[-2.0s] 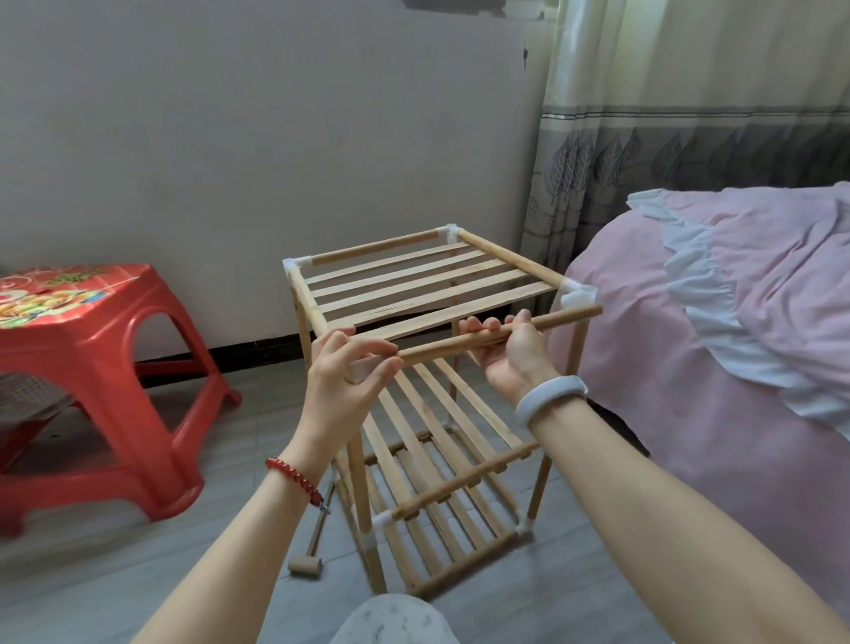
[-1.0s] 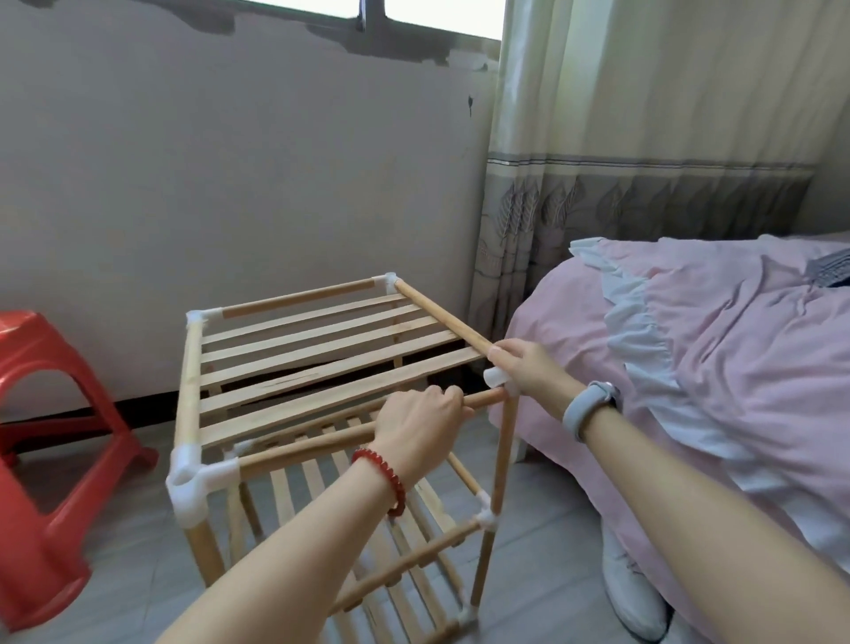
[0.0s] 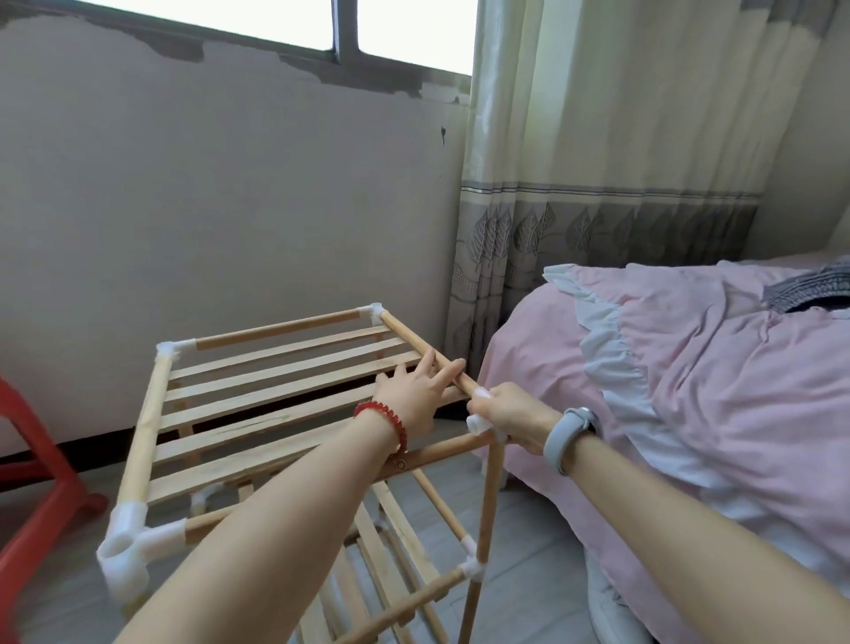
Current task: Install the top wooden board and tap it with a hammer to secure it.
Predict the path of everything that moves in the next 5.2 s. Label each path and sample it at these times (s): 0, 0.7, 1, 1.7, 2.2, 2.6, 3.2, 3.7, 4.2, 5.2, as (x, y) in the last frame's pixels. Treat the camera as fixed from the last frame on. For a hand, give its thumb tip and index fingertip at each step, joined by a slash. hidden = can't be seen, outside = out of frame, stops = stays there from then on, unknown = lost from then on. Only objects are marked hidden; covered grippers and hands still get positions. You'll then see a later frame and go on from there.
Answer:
three-tier slatted wooden rack: (325, 485) (332, 494) (336, 507) (281, 572) (281, 562) (285, 545) (296, 544) (312, 529) (329, 522) (321, 504)
plain wooden rod: (392, 466) (392, 466) (356, 471) (324, 497) (306, 496) (301, 486) (281, 487) (302, 483) (311, 511) (361, 488)
wooden rod with white corner connector: (490, 494) (494, 496) (492, 499) (450, 574) (450, 574) (450, 574) (450, 574) (479, 523) (486, 519) (486, 527)
left hand: (421, 407)/(460, 356) (418, 405)/(460, 356) (374, 413)/(380, 396) (136, 505)/(158, 469) (150, 499)/(158, 469) (139, 455)/(154, 466) (128, 442)/(104, 428) (471, 421)/(446, 425) (471, 475)/(435, 493) (437, 413)/(461, 391)
right hand: (469, 400)/(467, 415) (468, 403)/(469, 419) (477, 377)/(491, 379) (291, 505)/(307, 484) (260, 508)/(294, 487) (242, 505)/(267, 490) (281, 473)/(269, 441) (445, 399)/(439, 421) (445, 399)/(444, 430) (455, 428)/(460, 447)

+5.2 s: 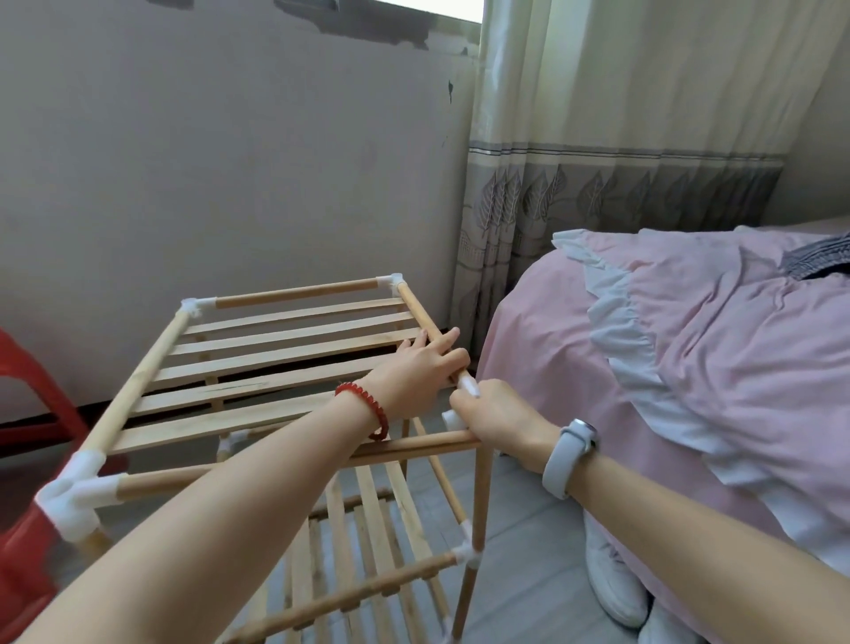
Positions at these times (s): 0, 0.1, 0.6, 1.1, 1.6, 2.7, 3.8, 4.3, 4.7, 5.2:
plain wooden rod: (352, 455) (352, 455) (352, 455) (352, 455) (297, 454) (297, 444) (277, 451) (362, 436) (362, 436) (283, 447)
wooden rod with white corner connector: (482, 489) (486, 489) (522, 478) (569, 479) (527, 458) (497, 486) (487, 489) (498, 486) (495, 487) (487, 489)
left hand: (436, 378)/(460, 356) (436, 375)/(462, 355) (440, 373)/(469, 352) (435, 362)/(462, 346) (473, 410)/(453, 399) (471, 412)/(459, 402) (476, 406)/(465, 410) (474, 375)/(490, 359) (469, 376)/(487, 356) (449, 427)/(426, 422)
right hand: (454, 392)/(458, 412) (455, 392)/(452, 411) (464, 387)/(465, 405) (505, 376)/(512, 396) (526, 356)/(537, 368) (486, 361)/(469, 398) (488, 374)/(470, 405) (495, 381)/(486, 407) (485, 378)/(475, 410) (486, 376)/(469, 402)

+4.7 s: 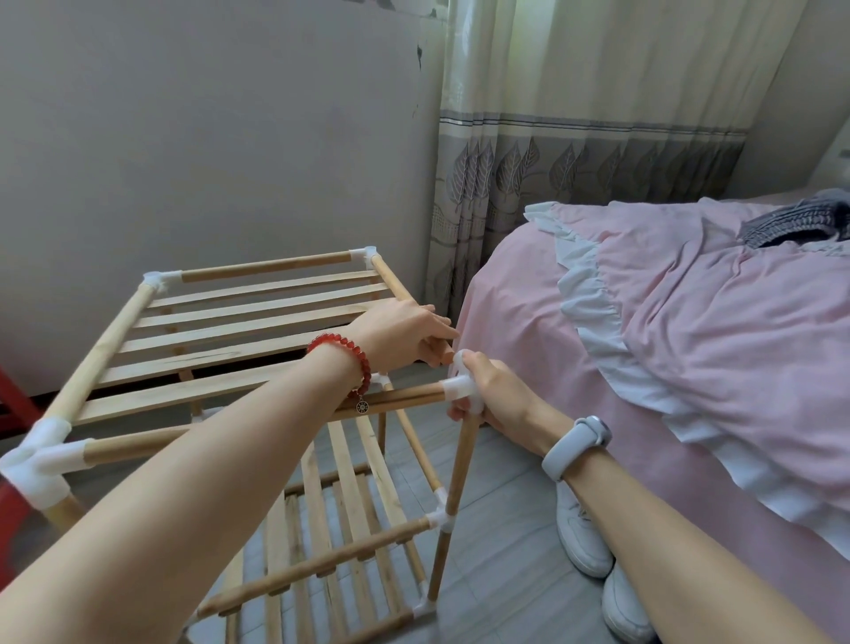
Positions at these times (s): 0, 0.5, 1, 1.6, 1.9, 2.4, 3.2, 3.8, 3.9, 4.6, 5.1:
three-tier slatted wooden rack: (303, 445) (296, 446) (299, 443) (295, 439) (302, 434) (300, 439) (298, 441) (323, 442) (329, 447) (317, 446) (330, 472)
plain wooden rod: (332, 412) (246, 425) (253, 423) (304, 412) (304, 412) (304, 412) (304, 412) (304, 412) (304, 412) (304, 412) (209, 419)
wooden rod with white corner connector: (464, 454) (458, 454) (459, 457) (454, 461) (458, 457) (453, 452) (471, 437) (509, 435) (502, 438) (400, 480) (387, 520)
left hand: (440, 348)/(457, 328) (417, 398)/(396, 395) (431, 391)/(403, 386) (428, 350)/(453, 322) (426, 343)/(434, 336) (374, 369)/(377, 360) (394, 546)/(393, 522) (411, 528)/(411, 522) (411, 533)/(414, 526) (340, 546)/(348, 537) (402, 418)/(367, 395)
right hand: (454, 350)/(445, 381) (455, 347)/(438, 373) (454, 351)/(436, 375) (452, 347)/(432, 389) (456, 338)/(438, 386) (456, 333)/(420, 370) (441, 436)/(444, 457) (464, 438)/(477, 464) (465, 445)/(473, 471) (358, 504)/(369, 514) (417, 404)/(386, 368)

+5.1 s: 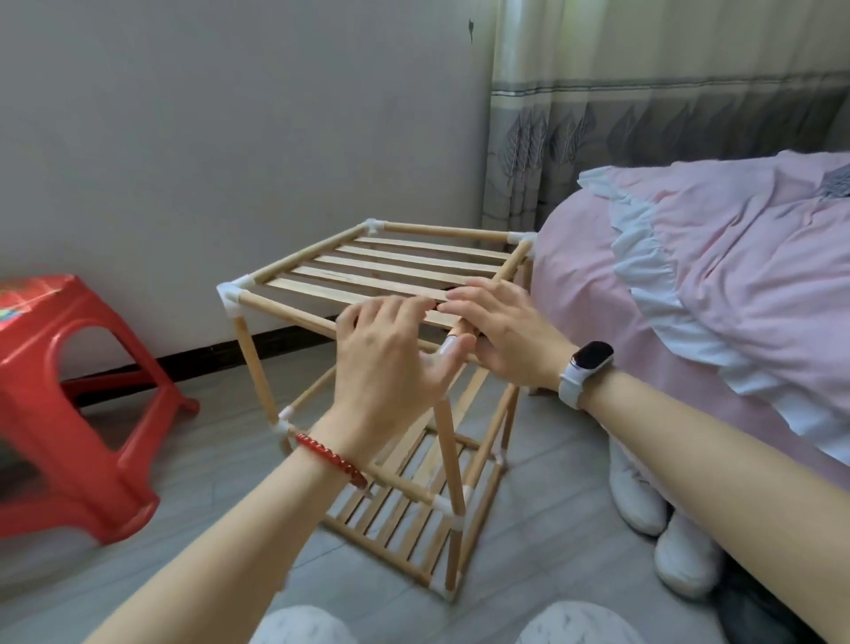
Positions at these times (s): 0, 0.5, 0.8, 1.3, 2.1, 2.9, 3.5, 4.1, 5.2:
three-tier slatted wooden rack: (398, 398) (410, 385) (412, 387) (416, 380) (429, 377) (424, 378) (413, 365) (413, 365) (398, 386)
plain wooden rod: (319, 325) (296, 292) (295, 277) stops
wooden rod with white corner connector: (448, 438) (392, 430) (349, 421) (345, 420) (353, 407) (358, 410) (296, 417) stops
small wooden mallet: (285, 513) (285, 513) (285, 513) (285, 513) (285, 513) (285, 513) (285, 513) (284, 556) (326, 456)
left hand: (464, 331)/(434, 319) (393, 336)/(378, 344) (357, 339)/(343, 334) (361, 346)/(339, 333) (355, 294)/(353, 318) (337, 286)/(325, 265) (203, 541)/(208, 536) (219, 620)/(208, 594) (291, 401)/(299, 426)
right hand: (474, 336)/(447, 305) (403, 320)/(397, 318) (383, 316)/(365, 306) (384, 325)/(374, 317) (378, 326)/(371, 321) (425, 278)/(423, 296) (323, 519)/(301, 505) (280, 543)/(290, 553) (346, 473)/(346, 476)

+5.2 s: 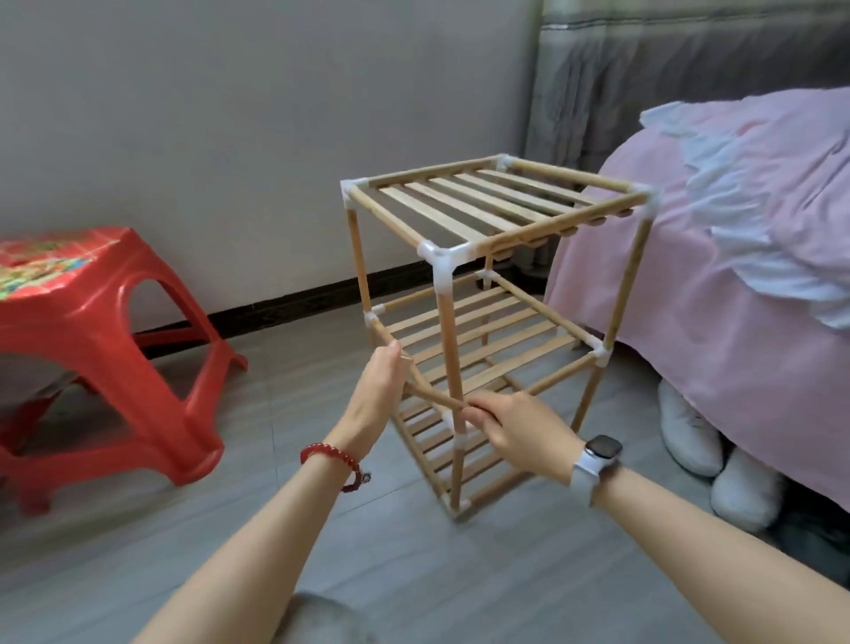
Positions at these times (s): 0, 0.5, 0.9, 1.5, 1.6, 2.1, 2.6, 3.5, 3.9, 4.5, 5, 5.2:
three-tier slatted wooden rack: (485, 332) (492, 332) (485, 316) (445, 360) (433, 379) (410, 386) (416, 394) stops
wooden rod with white corner connector: (449, 339) (488, 346) (519, 294) (366, 332) (341, 363) (322, 420) (328, 434) (331, 437) stops
small wooden mallet: (432, 394) (569, 390) (551, 343) (432, 288) (402, 305) (380, 346) (377, 359) (443, 376) (464, 332) (459, 352) (444, 397) (446, 393)
left hand: (402, 337)/(413, 361) (479, 358)/(484, 356) (510, 311)/(516, 312) (359, 334)/(377, 347) (339, 367)/(359, 378) (234, 424)/(220, 422) (232, 432)/(243, 440) (324, 432)/(325, 451) (321, 431)/(323, 440) (321, 426)/(328, 441) stops
right hand: (463, 407)/(456, 411) (570, 428)/(564, 433) (530, 378)/(527, 381) (455, 328)/(457, 334) (436, 341)/(438, 347) (420, 365)/(425, 372) (411, 366)/(424, 370) (486, 417)/(486, 424) (492, 390)/(486, 405) (483, 402)/(476, 412) (470, 433)/(464, 418) (458, 411)/(467, 403)

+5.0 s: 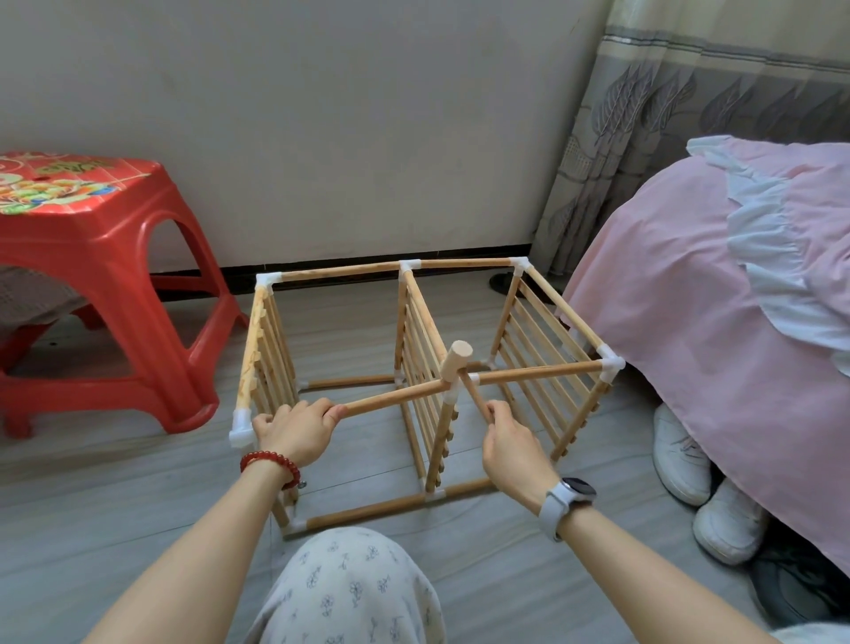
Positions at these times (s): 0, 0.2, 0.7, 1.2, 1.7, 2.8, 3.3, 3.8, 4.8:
small wooden mallet: (469, 382) (471, 378) (508, 333) (481, 363) (508, 332) (474, 383) (517, 341) (493, 356) (493, 392)
left hand: (336, 395)/(338, 415) (337, 394)/(337, 415) (339, 402)/(334, 417) (338, 407)/(328, 397) (338, 411)/(331, 426) (451, 352)/(442, 317) (413, 401)/(406, 371) (404, 401)/(406, 384) (429, 399)/(427, 384)
right hand: (486, 422)/(480, 407) (477, 399)/(485, 392) (500, 361)/(491, 366) (479, 374)/(474, 379) (490, 354)/(488, 364) (506, 421)/(499, 415) (542, 399)/(534, 411) (525, 400)/(517, 410) (527, 427)/(523, 436)

